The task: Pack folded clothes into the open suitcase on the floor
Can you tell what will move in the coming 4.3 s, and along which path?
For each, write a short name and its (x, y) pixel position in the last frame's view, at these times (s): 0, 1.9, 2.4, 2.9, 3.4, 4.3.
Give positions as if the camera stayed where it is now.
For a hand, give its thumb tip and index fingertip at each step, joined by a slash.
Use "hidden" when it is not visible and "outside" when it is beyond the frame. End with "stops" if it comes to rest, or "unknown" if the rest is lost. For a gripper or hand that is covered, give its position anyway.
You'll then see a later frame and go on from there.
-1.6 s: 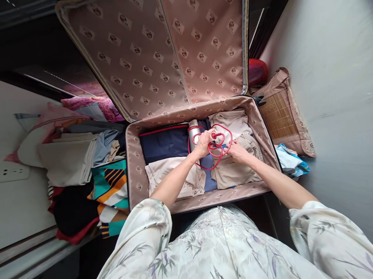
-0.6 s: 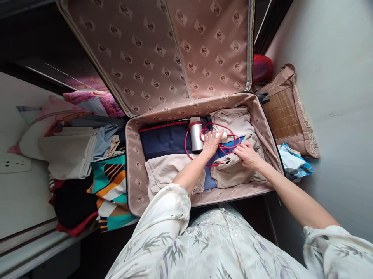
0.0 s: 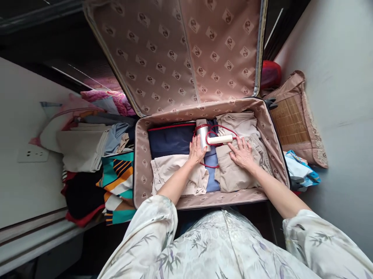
cream folded garment: (83, 150) (62, 150) (103, 180) (108, 191) (144, 187) (174, 181)
left hand: (206, 148)/(199, 136) (75, 158)/(73, 151) (133, 186)/(133, 180) (132, 203)/(137, 191) (119, 187)/(117, 175) (155, 193)/(153, 180)
right hand: (231, 154)/(229, 144) (209, 177)/(209, 167) (134, 177)/(135, 181) (127, 189)/(132, 176) (162, 177)/(172, 163) (197, 180)/(198, 161)

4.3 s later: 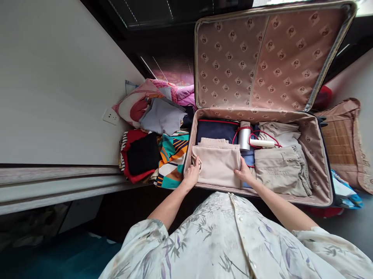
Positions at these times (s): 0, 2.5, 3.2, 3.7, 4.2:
cream folded garment: (217, 165) (209, 162) stops
white and blue plastic packet: (345, 191) outside (264, 164) (269, 120) hidden
left hand: (199, 171)/(197, 160) (238, 179)/(232, 161) unknown
right hand: (235, 170)/(237, 155) outside (269, 174)/(261, 161) (269, 127)/(270, 122) unknown

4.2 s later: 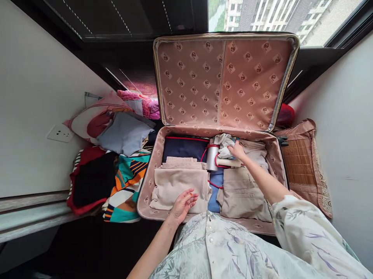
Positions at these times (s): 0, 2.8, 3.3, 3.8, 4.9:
grey-blue shorts: (124, 133) (91, 128) (195, 162) (259, 183) (247, 161)
left hand: (194, 194)/(193, 190) (51, 130)/(52, 130) unknown

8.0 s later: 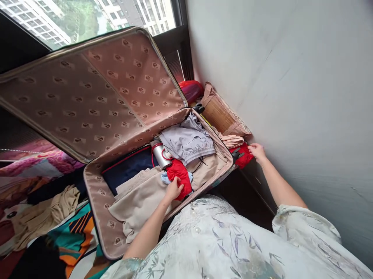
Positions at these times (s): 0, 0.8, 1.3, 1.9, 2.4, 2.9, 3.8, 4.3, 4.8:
red and light blue underwear bundle: (178, 177) (161, 180) stops
peach underwear: (233, 141) (224, 139) (208, 180) (196, 170) (173, 189) (140, 163) stops
red folded underwear: (244, 156) (244, 156) (244, 156) (244, 156) (244, 156) (244, 156) (236, 148) (237, 149) (259, 141)
left hand: (182, 184)/(182, 182) (192, 184)/(184, 167) (197, 198)/(197, 190) (203, 216)/(205, 206) (172, 188)/(173, 176) (138, 158)/(134, 156) (154, 171)/(149, 163) (158, 180)/(157, 175) (161, 181)/(161, 178)
right hand: (248, 143)/(248, 144) (218, 149)/(220, 148) (191, 172)/(192, 171) (174, 148)/(182, 148) unknown

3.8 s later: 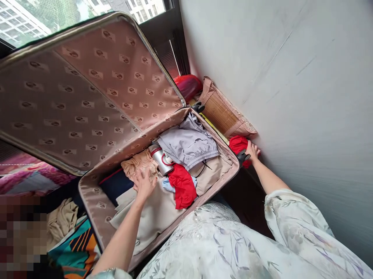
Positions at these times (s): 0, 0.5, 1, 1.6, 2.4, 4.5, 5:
red folded underwear: (240, 149) (241, 150) (269, 146) (166, 199) (182, 191) (184, 188) (184, 188)
tan folded garment: (60, 221) (60, 221) (60, 221) (60, 221) (60, 221) hidden outside
left hand: (155, 178)/(149, 170) (160, 189)/(158, 183) (163, 191)/(163, 187) (160, 203)/(156, 198) (186, 178)/(184, 165) unknown
right hand: (244, 150)/(248, 142) (242, 151)/(246, 145) (271, 143)/(277, 134) (191, 189)/(184, 172) (197, 196)/(186, 186) (190, 192)/(187, 182) (171, 197)/(170, 185)

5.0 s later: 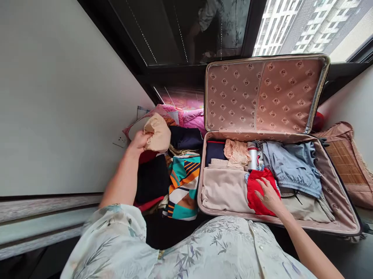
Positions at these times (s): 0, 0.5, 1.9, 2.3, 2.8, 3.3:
tan folded garment: (157, 133) (240, 156) (228, 152) stops
navy garment with striped waistband: (186, 138) (186, 138) (186, 138) (185, 133) (186, 107) (244, 190)
left hand: (157, 132)/(157, 131) (206, 147)/(207, 143) (214, 146)/(216, 140) (189, 143)/(190, 140) (179, 111)/(173, 109) (224, 183)/(221, 182)
right hand: (256, 190)/(255, 181) (272, 163)/(251, 157) (232, 166)/(232, 158) (242, 175)/(240, 165) (249, 171)/(249, 163) unknown

